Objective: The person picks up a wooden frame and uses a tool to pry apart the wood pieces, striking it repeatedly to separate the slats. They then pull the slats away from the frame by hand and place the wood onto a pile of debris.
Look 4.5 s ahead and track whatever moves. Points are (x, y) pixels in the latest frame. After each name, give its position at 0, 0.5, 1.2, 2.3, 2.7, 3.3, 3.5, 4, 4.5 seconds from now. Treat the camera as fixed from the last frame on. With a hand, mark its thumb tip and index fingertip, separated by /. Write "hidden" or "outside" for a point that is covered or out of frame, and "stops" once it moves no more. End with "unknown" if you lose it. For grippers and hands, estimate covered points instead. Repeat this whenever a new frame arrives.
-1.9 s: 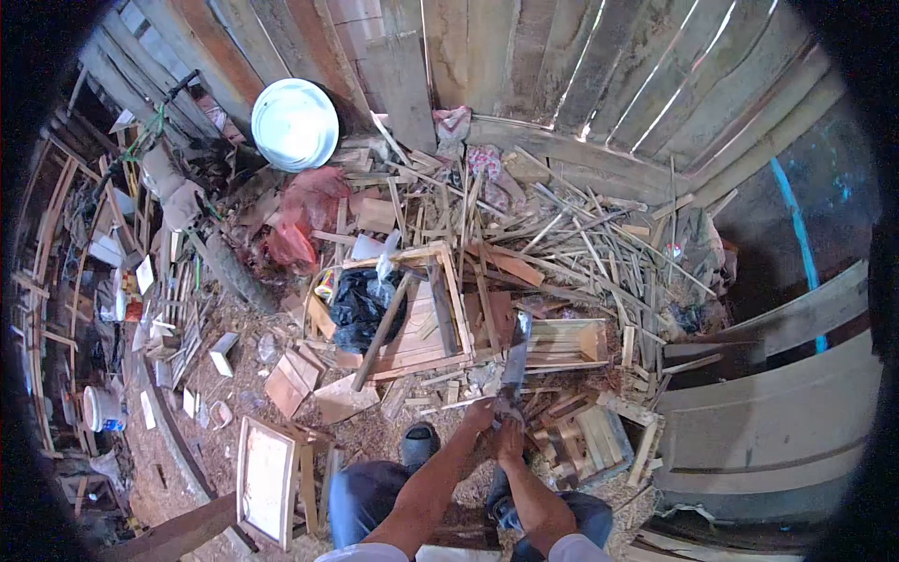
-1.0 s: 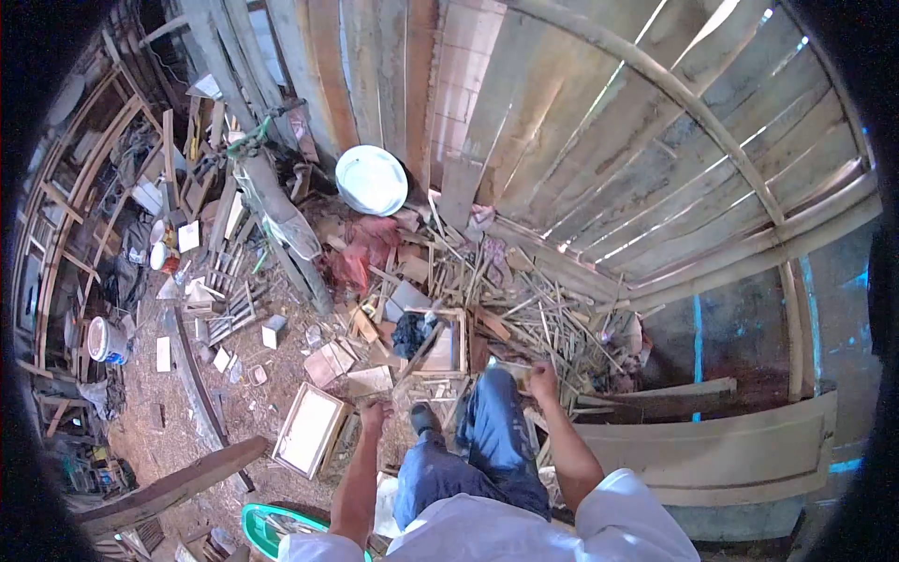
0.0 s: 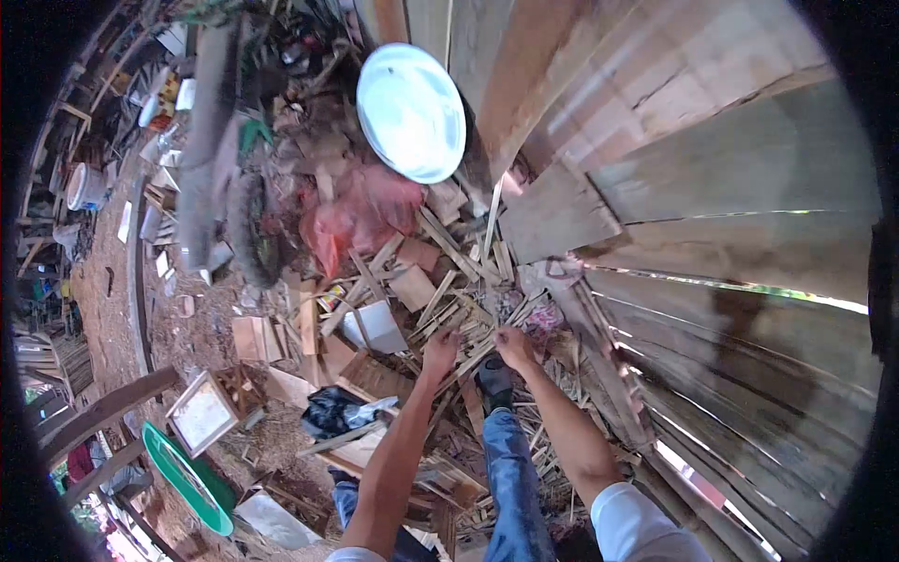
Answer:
pale wooden slat: (449, 249) (455, 252) (470, 262) (264, 385) (134, 507) hidden hidden hidden hidden
metal try square: hidden hidden hidden (413, 321) (269, 421) (163, 446) (176, 458) (198, 549) outside
left hand: (456, 330)/(459, 331) (472, 274)/(470, 270) (478, 289)/(478, 292) (309, 399)/(320, 391) (183, 511)/(181, 494) (139, 553)/(142, 548) outside/(152, 556) unknown
right hand: (497, 334)/(496, 335) (485, 275)/(487, 264) (485, 295)/(475, 293) (395, 394)/(393, 391) (223, 539)/(222, 527) outside/(147, 546) outside/(167, 557) unknown

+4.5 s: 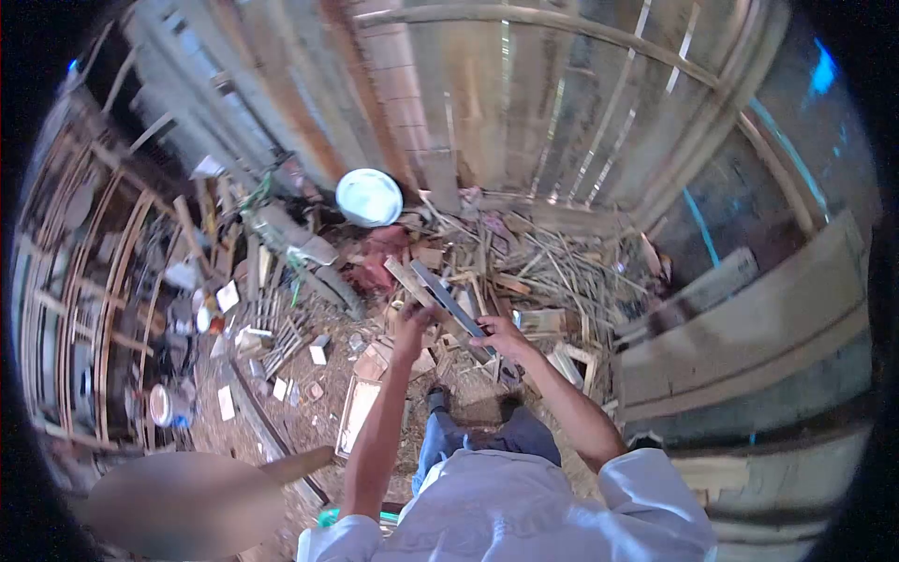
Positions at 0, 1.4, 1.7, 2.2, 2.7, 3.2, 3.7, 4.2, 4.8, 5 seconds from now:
hand saw: hidden (512, 344) (505, 329) (499, 312) (500, 304) (508, 299) (487, 315) (485, 325) stops
pale wooden slat: (421, 294) (485, 368) (479, 332) (475, 321) (482, 314) (482, 312) (481, 314) (479, 314) hidden hidden
metal try square: (448, 301) (471, 369) stops
left hand: (428, 305)/(429, 295) (487, 364)/(486, 366) (479, 331)/(477, 330) (473, 321)/(473, 318) (487, 318)/(483, 307) (485, 314)/(481, 308) stops
right hand: (472, 343)/(475, 323) (502, 381)/(506, 371) (503, 356)/(507, 360) (498, 336)/(497, 345) (503, 329)/(505, 335) (512, 316)/(510, 319) (494, 342)/(494, 348) (481, 351)/(486, 356) stops

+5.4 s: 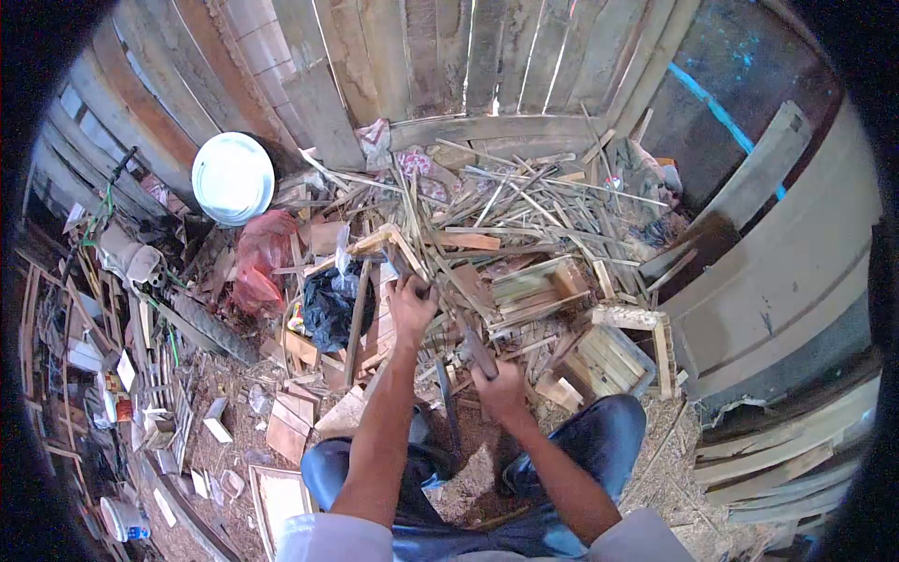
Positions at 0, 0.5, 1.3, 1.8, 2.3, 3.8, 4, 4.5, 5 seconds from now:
hand saw: (457, 312) (461, 299) (460, 305) (459, 322) (458, 321) (452, 318) (454, 329) (465, 350) (473, 355)
left hand: (433, 288)/(423, 285) (434, 307)/(424, 292) (436, 301)/(425, 290) (437, 292)/(428, 277) (436, 292)/(425, 276) (436, 280)/(397, 263) stops
right hand: (475, 363)/(484, 371) (485, 364)/(494, 376) (482, 367)/(488, 372) (475, 371)/(484, 378) (473, 372)/(482, 380) (462, 365)/(475, 380) (464, 378)/(476, 391) (467, 383)/(482, 383) (476, 392)/(484, 399)

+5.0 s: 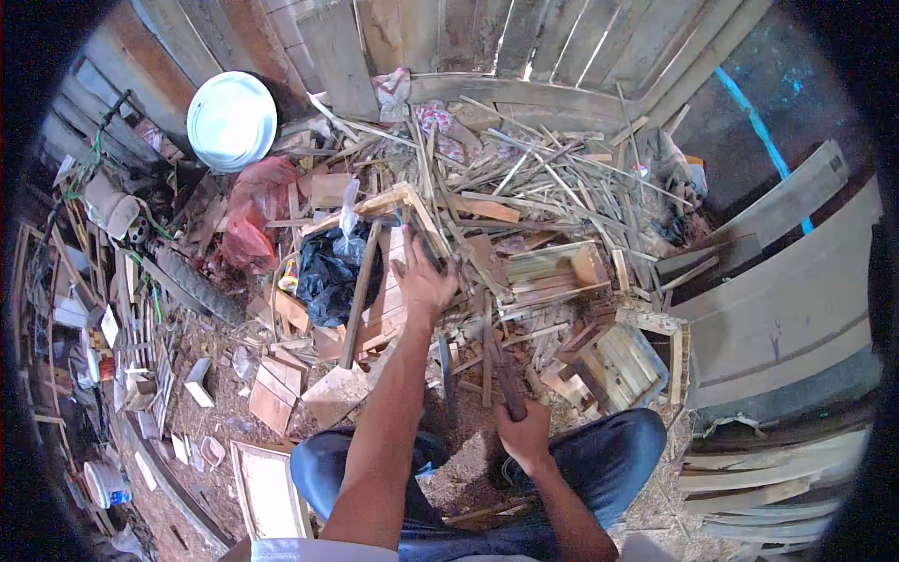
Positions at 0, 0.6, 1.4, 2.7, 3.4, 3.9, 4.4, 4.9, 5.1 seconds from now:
hand saw: (494, 348) (493, 346) (487, 326) (465, 260) (497, 364) (489, 358) (486, 332) (481, 328) (465, 285)
right hand: (495, 391)/(501, 398) (492, 389)/(502, 398) (496, 378)/(503, 374) (476, 320)/(489, 330) (495, 423)/(504, 419) (489, 414)/(499, 398) (487, 386)/(500, 389) (482, 385)/(492, 386) (463, 344)/(476, 355)

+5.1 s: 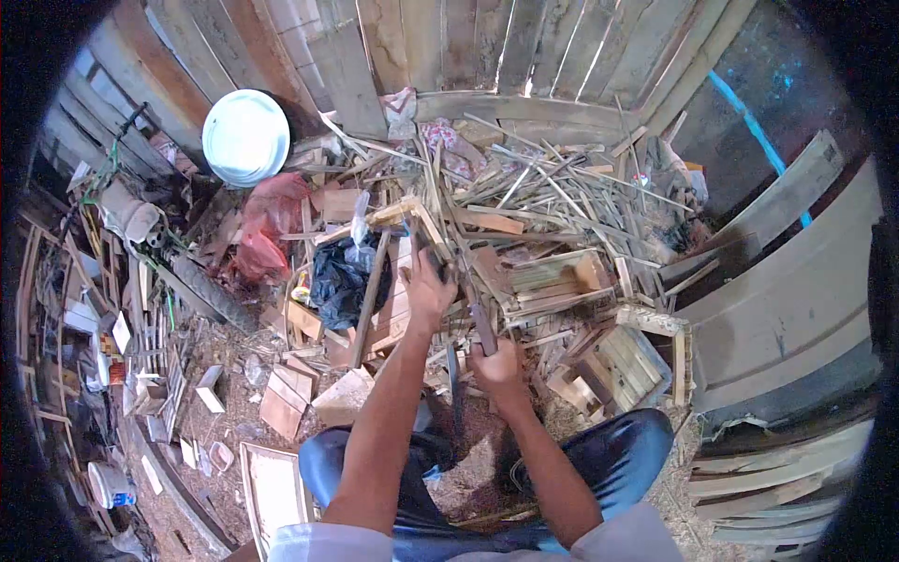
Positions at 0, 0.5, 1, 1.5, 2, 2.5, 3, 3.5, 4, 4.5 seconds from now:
hand saw: (468, 288) (492, 345) (499, 357) (502, 351) (481, 316) (467, 272) (466, 266) (472, 284) (481, 306) (494, 341)
left hand: (452, 267)/(427, 246) (456, 291)/(447, 260) (453, 291)/(446, 259) (456, 301)/(449, 264) (453, 295)/(447, 266) (456, 296)/(449, 262) (452, 295)/(448, 266) (456, 294)/(449, 268) (453, 296)/(446, 272) (456, 288)/(446, 265)
right hand: (467, 344)/(479, 355) (493, 382)/(504, 380) (497, 407)/(506, 399) (497, 405)/(507, 414) (484, 366)/(497, 373) (477, 326)/(490, 335) (471, 321)/(485, 322) (482, 339)/(499, 342) (488, 364)/(501, 365) (498, 393)/(505, 398)

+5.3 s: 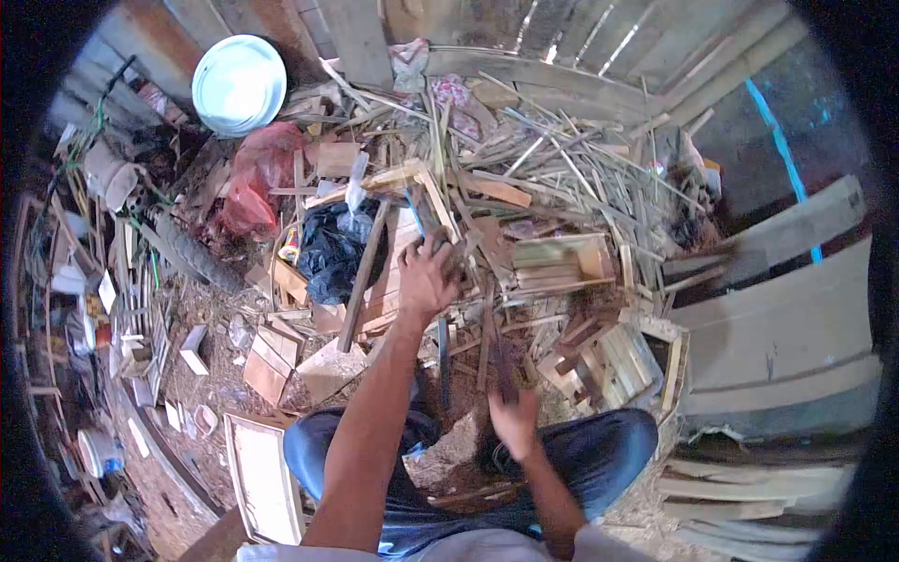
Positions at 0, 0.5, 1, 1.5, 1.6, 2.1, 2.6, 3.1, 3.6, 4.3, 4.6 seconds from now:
hand saw: (497, 337) (499, 356) (489, 318) (471, 259) (474, 258) (471, 245) (480, 269) (493, 276) (483, 270) (475, 261) (483, 294)
right hand: (488, 381)/(499, 382) (487, 396)/(494, 386) (484, 369)/(493, 367) (474, 317)/(484, 327) (477, 320)/(488, 327) (475, 314)/(490, 316) (481, 337)/(497, 343) (484, 327)/(496, 336) (487, 330)/(495, 339) (479, 323)/(489, 333) (485, 342)/(490, 339)

